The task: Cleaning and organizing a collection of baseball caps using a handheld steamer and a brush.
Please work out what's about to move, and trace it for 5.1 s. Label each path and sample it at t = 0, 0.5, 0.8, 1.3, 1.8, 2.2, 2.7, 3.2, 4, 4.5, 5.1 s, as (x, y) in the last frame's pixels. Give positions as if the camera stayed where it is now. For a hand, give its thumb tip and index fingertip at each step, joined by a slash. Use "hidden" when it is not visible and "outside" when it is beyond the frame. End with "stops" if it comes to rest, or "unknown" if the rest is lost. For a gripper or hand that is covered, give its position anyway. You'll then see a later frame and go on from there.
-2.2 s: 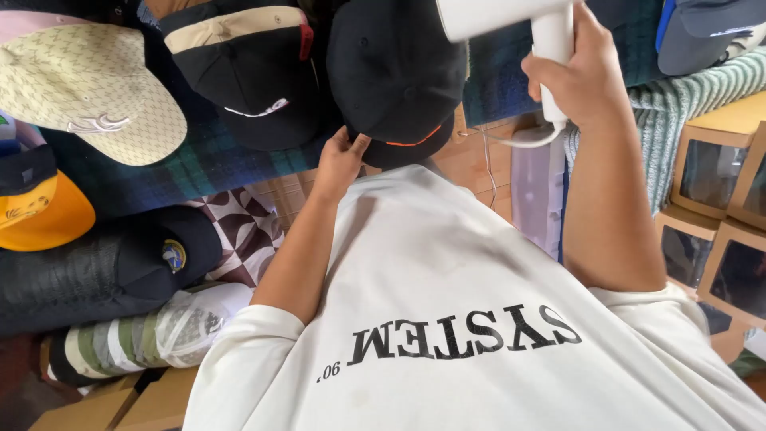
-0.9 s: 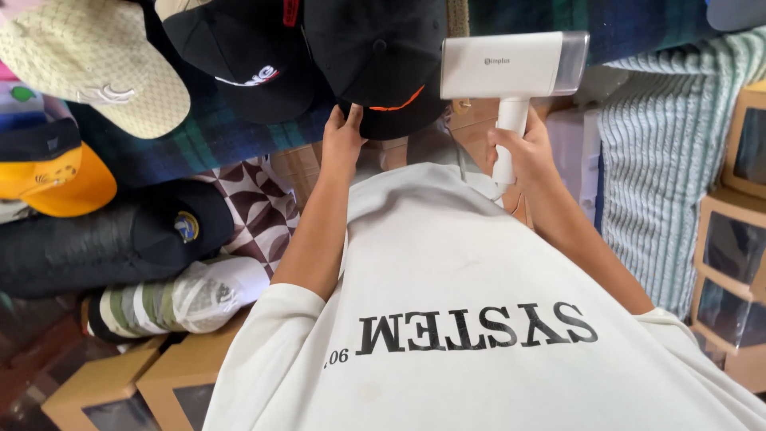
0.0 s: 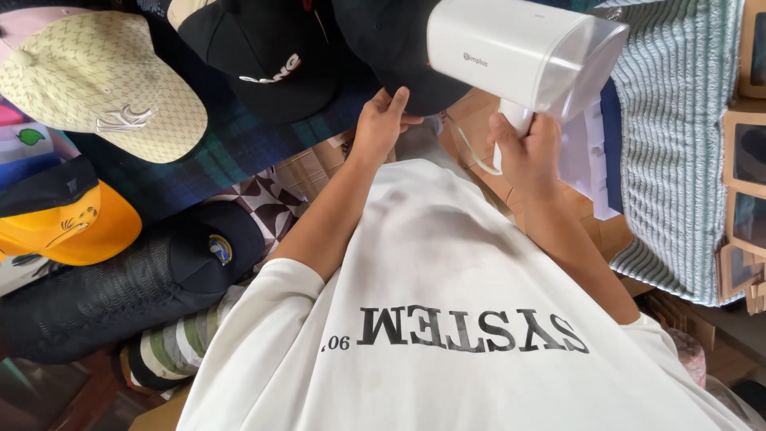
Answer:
white handheld steamer: (524, 62) (402, 130) (366, 132) (463, 134) (501, 110) (534, 68) outside outside outside outside outside
wooden brush: outside outside outside outside outside outside outside outside outside outside (481, 33)
black cap with orange lettering: (395, 48) (422, 47) (423, 55) (423, 49) (414, 51) (416, 47) (410, 14) (401, 13) outside (419, 21) (419, 21)
left hand: (405, 88)/(407, 91) (401, 100)/(407, 101) (390, 98)/(407, 99) (395, 100)/(406, 104) (395, 96)/(403, 95) (391, 91)/(397, 94) (359, 50)/(374, 64) (351, 50)/(370, 50) outside (366, 77)/(341, 61) (365, 123)/(358, 104)
right hand: (490, 113)/(496, 141) (420, 170)/(424, 150) (402, 153)/(402, 138) (458, 173)/(468, 148) (485, 140)/(481, 141) (518, 112)/(513, 95) (562, 45)/(550, 33) outside (474, 38)/(471, 14) outside (486, 39)/(487, 32)

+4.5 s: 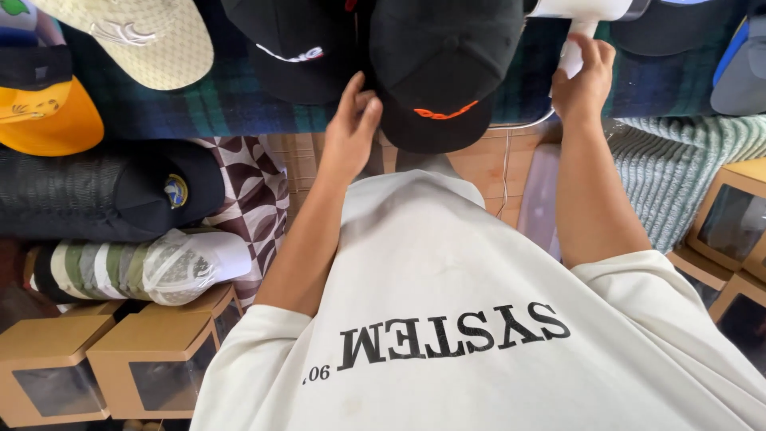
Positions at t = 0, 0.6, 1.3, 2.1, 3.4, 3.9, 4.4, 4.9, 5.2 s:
wooden brush: (508, 78) (502, 103) (380, 110) (332, 134) (360, 122) (351, 141) (377, 112) (470, 108) (520, 106)
black cap with orange lettering: (443, 66) (443, 66) (461, 67) (462, 76) (457, 63) (453, 56) (446, 75) (452, 59) (447, 48)
left hand: (375, 103)/(360, 76) (359, 143)/(361, 121) (413, 128)/(410, 123) (424, 143)/(420, 148) (420, 138)/(415, 151) (416, 138)/(419, 143) (421, 140)/(419, 142) (414, 135)/(413, 136) (416, 128)/(410, 116)
right hand: (565, 75)/(568, 39) (500, 110)/(503, 103) (410, 155)/(392, 125) (359, 180)/(347, 156) (398, 151)/(386, 140) (388, 155)/(363, 143) (420, 113)/(433, 109) outside (535, 148)/(532, 127)

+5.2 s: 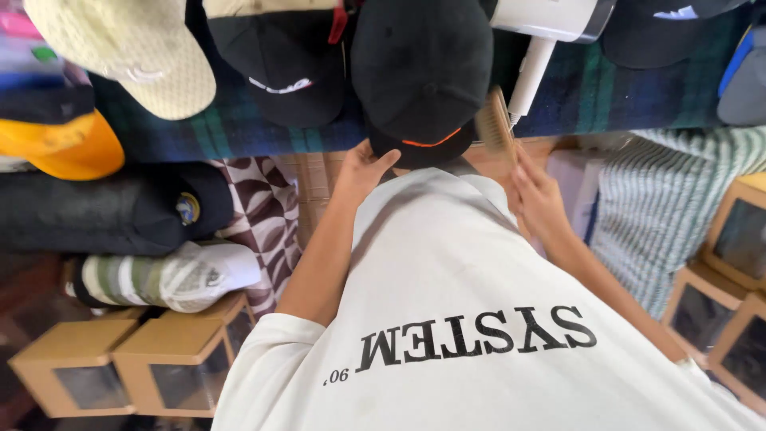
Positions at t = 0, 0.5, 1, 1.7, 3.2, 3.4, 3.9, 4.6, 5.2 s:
wooden brush: (499, 129) outside (571, 95) (499, 86) (451, 141) (475, 114) stops
black cap with orange lettering: (421, 78) (400, 77) (399, 78) (409, 101) (421, 105) (422, 99) (420, 89) (426, 86) (429, 88)
left hand: (397, 152)/(394, 139) (407, 147)/(377, 116) (405, 147)/(381, 118) (402, 153)/(379, 117) (391, 143)/(379, 121) (387, 144)/(379, 133) (367, 118)/(357, 103) (361, 107)/(350, 74) (348, 85)/(332, 43)
right hand: (516, 169)/(515, 148) (500, 34)/(493, 1) (487, 158)/(496, 132) (470, 93)/(453, 75) (491, 128)/(477, 139) (499, 124)/(507, 110) (522, 97)/(555, 61) (492, 102)/(502, 30) (505, 75)/(509, 10)

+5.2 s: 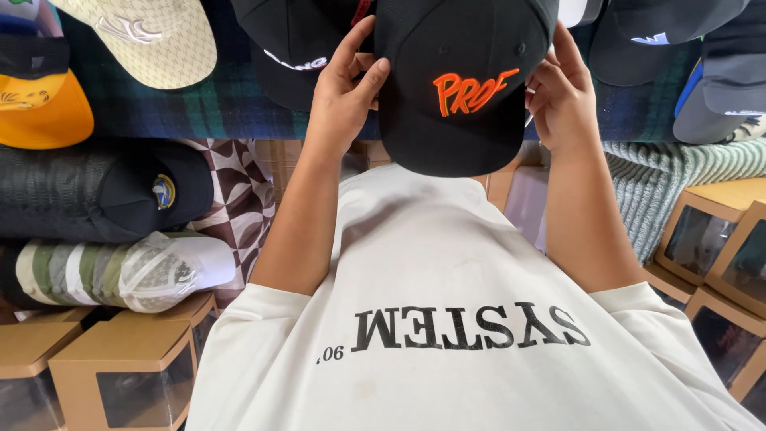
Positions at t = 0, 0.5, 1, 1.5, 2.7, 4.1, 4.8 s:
black cap with orange lettering: (461, 74) (448, 75) (445, 77) (439, 82) (443, 88) (468, 92) (472, 89)
left hand: (386, 62)/(371, 20) (381, 87)/(363, 55) (371, 68)/(360, 35) (420, 24)/(419, 3) (376, 101)/(400, 109) (390, 76)/(416, 84) (365, 91)/(407, 75)
right hand: (532, 69)/(538, 11) (512, 83)/(524, 52) (547, 58)/(563, 17) (476, 29)/(483, 0) (491, 108)/(470, 111) (527, 81)/(498, 77) (533, 105)/(521, 91)

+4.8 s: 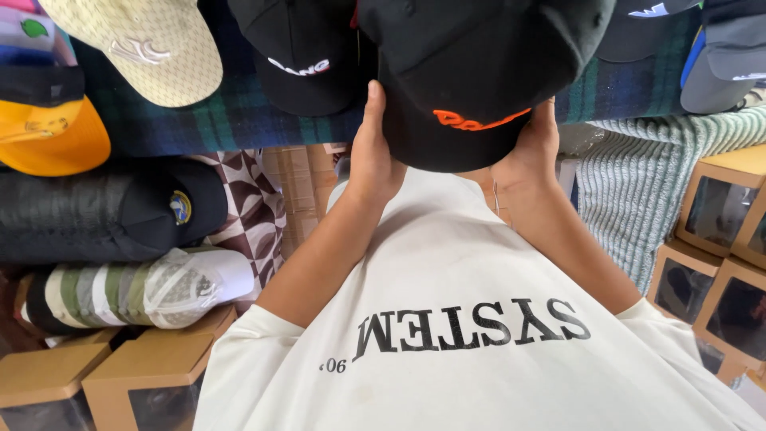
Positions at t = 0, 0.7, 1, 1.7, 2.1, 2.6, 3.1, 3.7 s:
black cap with orange lettering: (479, 72) (478, 156) (471, 185) (428, 90) (439, 91) (453, 106) (588, 103) outside
left hand: (375, 82)/(414, 64) (389, 143)/(389, 141) (416, 167)/(418, 166) (407, 129)/(404, 129) (410, 87)/(369, 51) (396, 40)/(373, 40) (481, 115)/(449, 90) (643, 4)/outside
right hand: (540, 83)/(527, 71) (665, 139)/(672, 126) (604, 141)/(605, 126) (463, 89)/(504, 74) (477, 46)/(510, 31) (508, 66)/(506, 56) (621, 75)/(602, 47) (698, 38)/outside

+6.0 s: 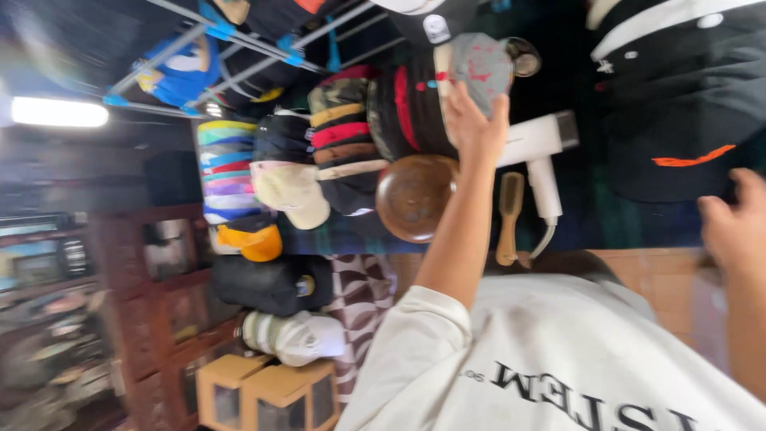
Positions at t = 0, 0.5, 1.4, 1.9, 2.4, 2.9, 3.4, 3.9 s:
grey cap with red splatter: (485, 69) (478, 52) (530, 158) (417, 191) (426, 198) stops
left hand: (500, 98)/(458, 84) (494, 69)/(459, 64) (438, 165)/(488, 193) (378, 190)/(386, 178) (391, 155)/(400, 153) (403, 148)/(403, 153) (399, 241)/(397, 219) (394, 227)/(394, 217)
right hand: (706, 198)/(732, 169) (668, 205)/(689, 177) (611, 182)/(614, 161) (470, 207)/(474, 199) (450, 258)/(458, 254) (441, 255)/(447, 258) (491, 265)/(499, 255) (504, 231)/(507, 223)

